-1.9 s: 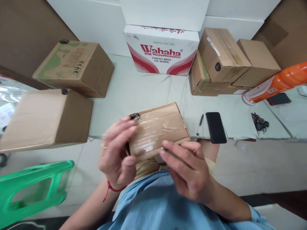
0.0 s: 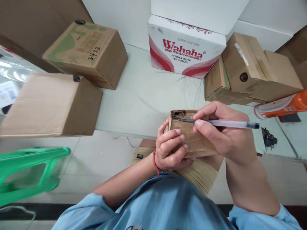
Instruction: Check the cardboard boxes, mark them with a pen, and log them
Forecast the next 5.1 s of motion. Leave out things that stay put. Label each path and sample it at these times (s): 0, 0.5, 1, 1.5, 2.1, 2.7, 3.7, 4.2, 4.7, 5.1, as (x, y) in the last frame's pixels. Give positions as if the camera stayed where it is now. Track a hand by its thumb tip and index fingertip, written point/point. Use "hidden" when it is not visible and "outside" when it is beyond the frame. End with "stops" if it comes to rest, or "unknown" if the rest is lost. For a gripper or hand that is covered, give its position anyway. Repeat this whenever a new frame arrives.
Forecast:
small cardboard box with torn corner: (192, 135) (192, 136) (191, 135) (191, 136) (192, 135) (191, 136) (191, 135) (196, 134) stops
pen with black grip: (220, 123) (215, 122) (216, 121) (212, 121) (223, 124) (207, 124) (222, 126) (261, 128) hidden hidden
black smartphone: (230, 138) (230, 138) (230, 138) (230, 138) (230, 138) (230, 138) (230, 138) (230, 138) (224, 131) (224, 133)
left hand: (192, 155)/(177, 149) (188, 157)/(186, 154) (190, 158)/(186, 153) (189, 158)/(185, 152) (191, 157)/(187, 154) (189, 157)/(186, 153) (191, 157)/(187, 154) (190, 158)/(186, 153) (190, 156)/(187, 151) (184, 163)/(162, 131)
right hand: (194, 120)/(194, 123) (194, 120)/(192, 123) (194, 118)/(193, 118) (192, 118)/(190, 118) (199, 119)/(199, 121) (186, 123)/(184, 120) (198, 122)/(198, 124) (206, 130)/(204, 124) (215, 136)/(224, 128) (216, 139)/(231, 139)

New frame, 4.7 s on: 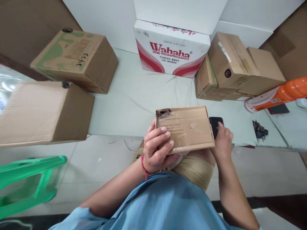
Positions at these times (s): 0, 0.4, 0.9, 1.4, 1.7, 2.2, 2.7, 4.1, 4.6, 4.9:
small cardboard box with torn corner: (185, 130) (185, 130) (185, 129) (184, 108) (188, 110) (150, 105) (110, 119) (261, 128) (236, 127) (236, 127)
black smartphone: (216, 127) (217, 129) (220, 134) (226, 122) (196, 123) (236, 129) (176, 123) (174, 127) stops
left hand: (179, 152)/(175, 147) (174, 159)/(148, 129) (172, 155)/(158, 110) (180, 128)/(169, 96) (179, 131)/(169, 101) (155, 127)/(140, 105) (93, 134)/(90, 117) (150, 133)/(148, 133) (133, 129)/(129, 131) (133, 130)/(130, 133)
right hand: (208, 133)/(217, 124) (210, 136)/(225, 134) (214, 139)/(226, 136) (195, 141)/(232, 117) (181, 138)/(211, 117) (213, 133)/(240, 124) (172, 132)/(182, 122) (265, 144)/(264, 141) unknown

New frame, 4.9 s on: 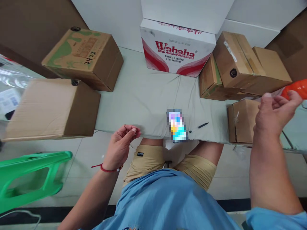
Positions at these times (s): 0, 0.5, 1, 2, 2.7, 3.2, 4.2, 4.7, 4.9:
narrow cardboard box with white label: (238, 60) (236, 60) (236, 62) (131, 115) (160, 130) (165, 129) (158, 131) (156, 133) (153, 135)
black smartphone: (177, 126) (177, 126) (177, 126) (175, 124) (193, 126) (191, 122) stops
left hand: (138, 127)/(135, 130) (136, 133)/(133, 135) (142, 134)/(139, 136) (128, 145)/(124, 136) (149, 157)/(123, 132) (149, 153)/(138, 133) (125, 143)/(129, 133) (114, 137)/(125, 139) (113, 142)/(119, 151)

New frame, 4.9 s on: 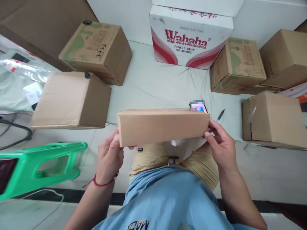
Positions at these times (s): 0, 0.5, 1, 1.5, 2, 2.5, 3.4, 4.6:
narrow cardboard box with white label: (163, 127) (153, 119) (169, 134) (161, 128) (163, 132) (175, 126) (177, 120) (178, 120)
pen with black grip: (220, 116) (220, 116) (220, 116) (220, 116) (220, 116) (220, 116) (217, 120) (186, 80)
left hand: (123, 132)/(129, 142) (110, 131)/(118, 125) (143, 146)/(138, 130) (145, 139)/(129, 120) (141, 111)/(137, 104) (142, 127)/(146, 127) (192, 165)/(192, 134) (185, 152)/(190, 133)
right hand: (205, 132)/(206, 119) (198, 135)/(194, 124) (195, 146)/(194, 138) (192, 149)/(197, 132) (187, 148)/(182, 149) (194, 140)/(182, 144) (222, 117)/(215, 113) (180, 83)/(179, 89)

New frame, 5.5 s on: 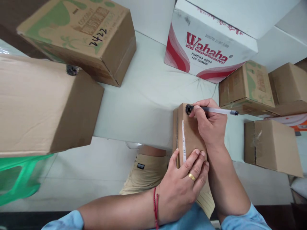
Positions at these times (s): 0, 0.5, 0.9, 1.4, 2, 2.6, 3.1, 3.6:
pen with black grip: (214, 111) (220, 111) (216, 110) (219, 112) (217, 114) (241, 120) (227, 139) (232, 138)
left hand: (201, 184)/(207, 164) (201, 184)/(208, 164) (201, 182)/(207, 164) (202, 182)/(207, 164) (201, 181)/(207, 165) (201, 183)/(207, 164) (196, 186)/(206, 165) (195, 187)/(206, 168)
right hand: (195, 106)/(193, 109) (201, 107)/(198, 111) (199, 106)/(196, 109) (203, 110)/(201, 113) (198, 110)/(195, 114) (226, 108)/(221, 106) (236, 141)/(233, 131) (199, 139)/(212, 134)

